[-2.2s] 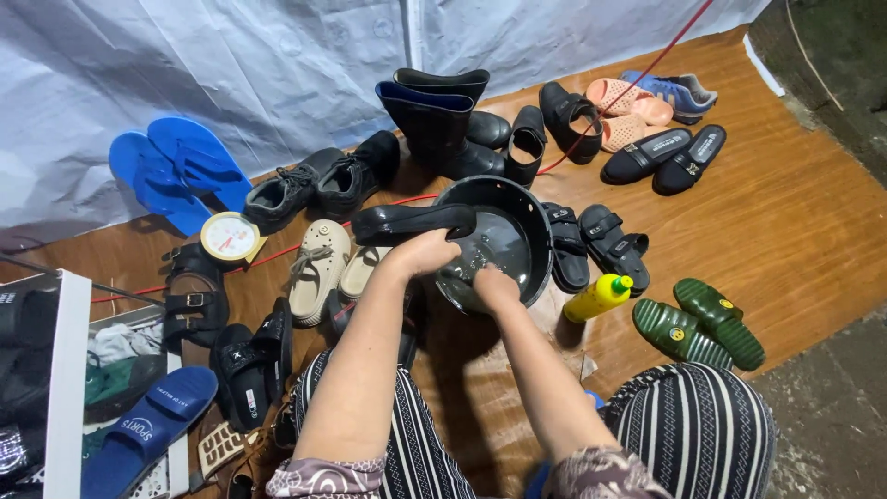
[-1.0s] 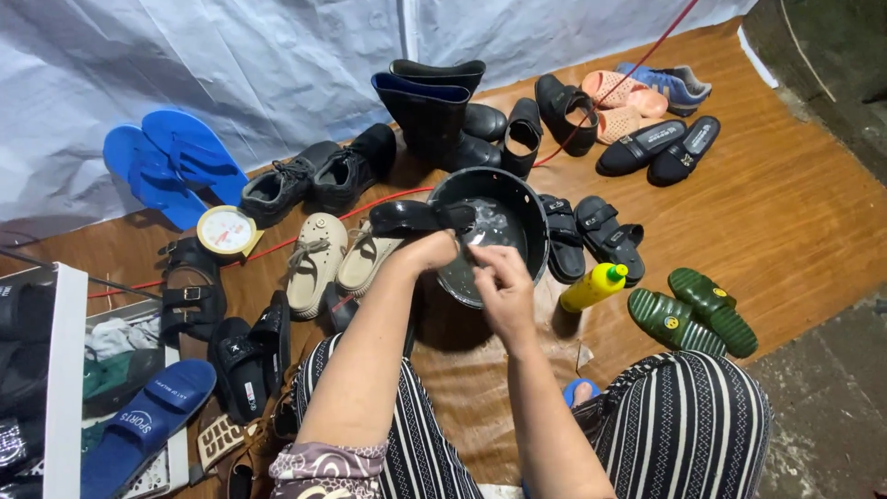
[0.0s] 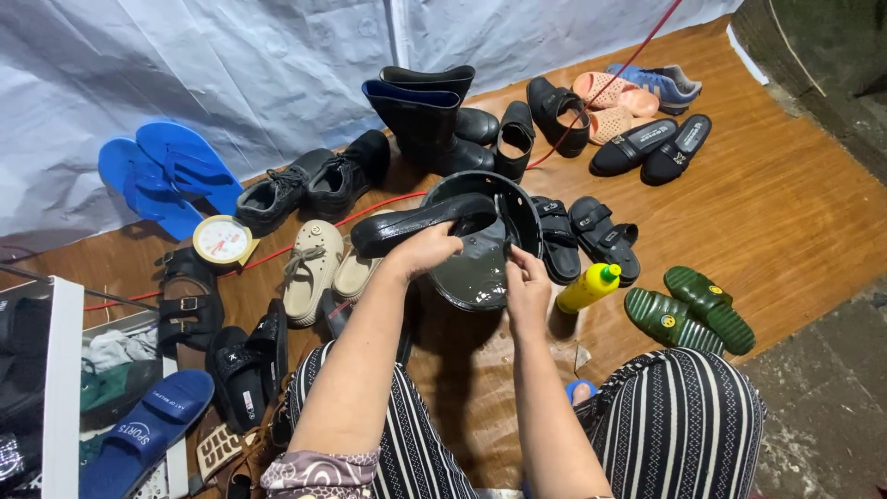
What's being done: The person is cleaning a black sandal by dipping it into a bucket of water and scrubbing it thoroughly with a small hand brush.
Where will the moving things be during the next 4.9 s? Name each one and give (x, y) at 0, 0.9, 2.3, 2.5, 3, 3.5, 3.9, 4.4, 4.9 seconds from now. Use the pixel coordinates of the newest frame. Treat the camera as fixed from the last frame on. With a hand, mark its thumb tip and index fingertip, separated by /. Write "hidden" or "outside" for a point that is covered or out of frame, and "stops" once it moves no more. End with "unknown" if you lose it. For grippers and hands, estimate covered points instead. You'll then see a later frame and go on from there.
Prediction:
black slide sandal: (421, 222) (440, 233) (432, 219) (440, 220) (460, 210) (439, 212) (433, 215) (474, 227) (496, 238)
small black hand brush: (506, 233) (470, 244) (483, 239) (507, 234) (502, 224) (476, 239) (480, 241) (512, 230) (548, 231)
left hand: (463, 256)/(465, 222) (446, 181)/(467, 200) (389, 160)/(450, 181) (400, 160)/(455, 181) (430, 177)/(445, 185) (396, 199)/(415, 196) (401, 204)/(419, 200) (430, 208)/(460, 208) (463, 201)/(481, 223)
right hand: (511, 265)/(510, 246) (479, 275)/(477, 254) (487, 275)/(487, 253) (503, 271)/(507, 251) (498, 263)/(502, 242) (477, 277)/(478, 256) (478, 281)/(479, 257) (491, 262)/(510, 250) (503, 261)/(524, 241)

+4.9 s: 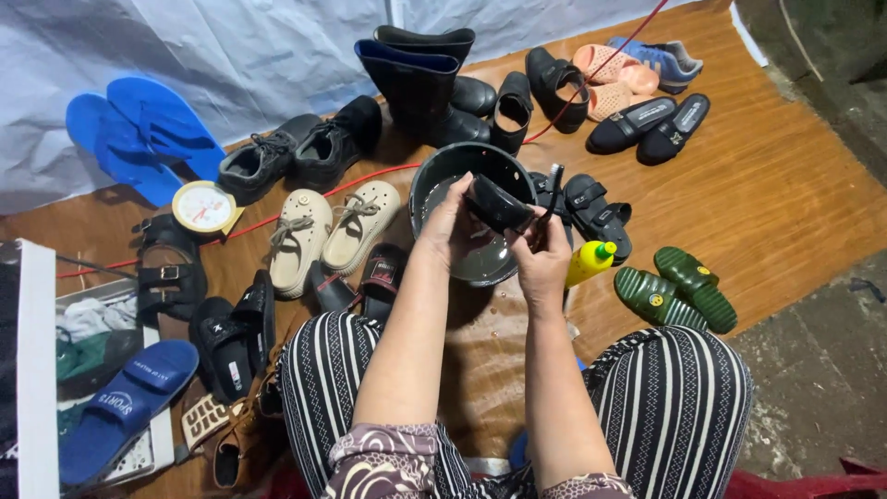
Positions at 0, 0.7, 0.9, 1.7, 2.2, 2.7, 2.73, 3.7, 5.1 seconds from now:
black slide sandal: (499, 207) (544, 204) (542, 202) (544, 201) (544, 205) (513, 201) (513, 201) (445, 183) (446, 194)
small black hand brush: (550, 201) (584, 208) (591, 207) (603, 206) (597, 218) (563, 214) (561, 214) (495, 207) (478, 208)
left hand: (467, 167)/(484, 191) (462, 159)/(493, 207) (510, 248)/(505, 215) (494, 210)/(494, 193) (497, 238)/(496, 226) (478, 174)/(499, 200) (475, 174)/(500, 199) (475, 205)/(462, 225) (475, 208)/(460, 223)
right hand: (504, 231)/(526, 210) (548, 221)/(555, 225) (548, 223)/(553, 231) (559, 218)/(564, 224) (553, 221)/(552, 233) (536, 228)/(519, 231) (535, 227)/(518, 232) (496, 247)/(499, 213) (486, 240)/(486, 220)

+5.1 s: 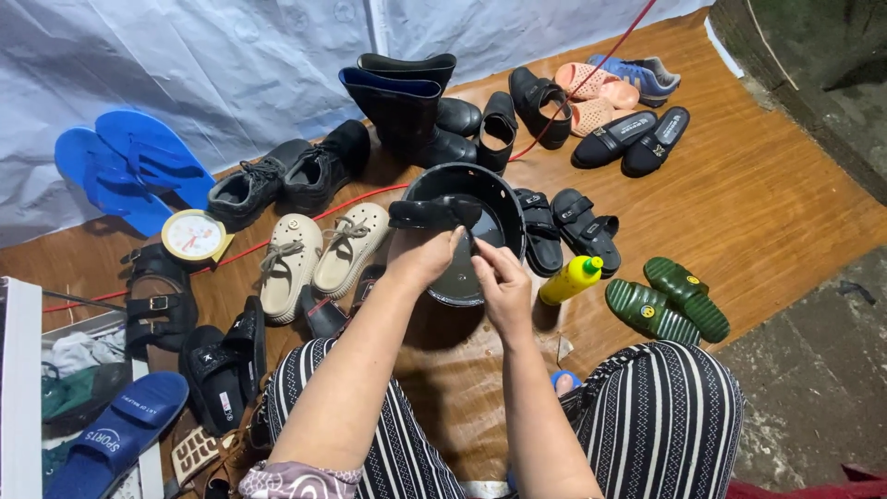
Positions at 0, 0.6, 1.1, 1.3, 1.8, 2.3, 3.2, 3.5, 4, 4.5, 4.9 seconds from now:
black slide sandal: (434, 215) (431, 210) (426, 207) (428, 203) (419, 202) (403, 201) (409, 196) (404, 194) (415, 195) (416, 198) (431, 195)
small black hand brush: (466, 229) (492, 229) (480, 231) (496, 219) (494, 221) (474, 245) (497, 203) (467, 205) (479, 207) stops
left hand: (463, 229)/(449, 243) (459, 227)/(449, 243) (457, 218)/(449, 237) (454, 216)/(450, 233) (441, 207)/(443, 219) (426, 198)/(432, 221) (436, 190)/(440, 209) (434, 190)/(435, 210) (439, 201)/(441, 223) (439, 208)/(439, 230) (458, 217)/(451, 238)
right hand: (474, 261)/(474, 240) (493, 259)/(495, 243) (479, 259)/(482, 240) (494, 252)/(497, 237) (494, 254)/(498, 240) (483, 273)/(485, 250) (498, 246)/(501, 220) (474, 247)/(474, 221) (489, 244)/(488, 223) stops

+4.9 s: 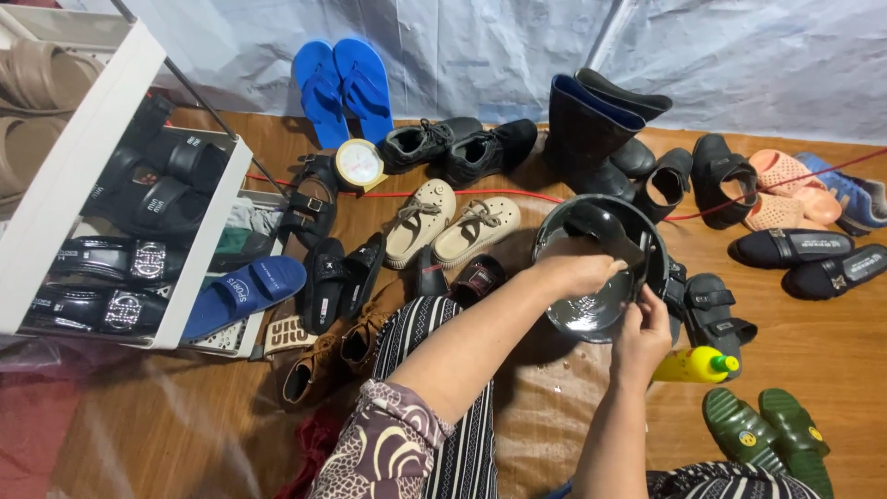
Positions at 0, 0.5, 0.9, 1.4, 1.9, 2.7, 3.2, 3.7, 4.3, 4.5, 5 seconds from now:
black slide sandal: (601, 231) (597, 225) (605, 213) (579, 202) (563, 234) (559, 239) (571, 238) (576, 237) (580, 239) (577, 240) (574, 247)
small black hand brush: (643, 265) (637, 257) (658, 262) (634, 253) (602, 254) (611, 262) (587, 262) (591, 265) (608, 274) (596, 265) (608, 263)
left hand: (622, 264)/(597, 279) (620, 256)/(600, 270) (631, 238)/(611, 254) (599, 199)/(608, 220) (600, 237)/(588, 224) (618, 229)/(602, 217) (611, 188)/(607, 212) (595, 182)/(600, 206) (601, 186)/(604, 212) (598, 187)/(604, 211) (607, 204)/(602, 227)
right hand: (632, 307)/(643, 285) (628, 302)/(641, 276) (644, 305)/(658, 281) (621, 301)/(635, 268) (596, 302)/(607, 270) (598, 303)/(615, 279) (577, 305)/(591, 279) (582, 309)/(594, 282) (599, 311)/(612, 285) (586, 309)/(597, 283) (597, 305)/(610, 278)

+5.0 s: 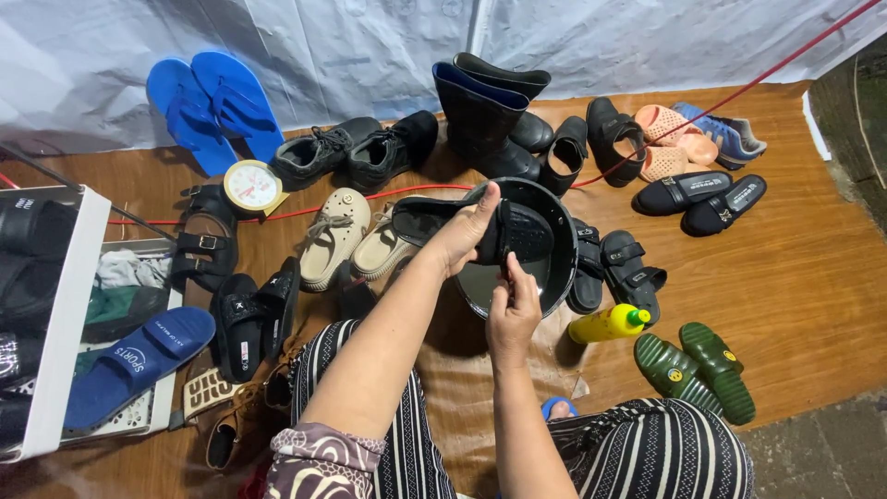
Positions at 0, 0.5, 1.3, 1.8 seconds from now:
black slide sandal: (471, 229) (460, 219) (468, 206) (480, 226)
small black hand brush: (504, 238) (478, 248) (490, 248) (498, 240)
left hand: (489, 181)/(497, 203) (453, 152)/(485, 183) (425, 147)/(491, 164) (471, 180)/(513, 201)
right hand: (503, 282)/(508, 253) (486, 296)/(486, 267) (496, 295)/(495, 268) (504, 291)/(506, 259)

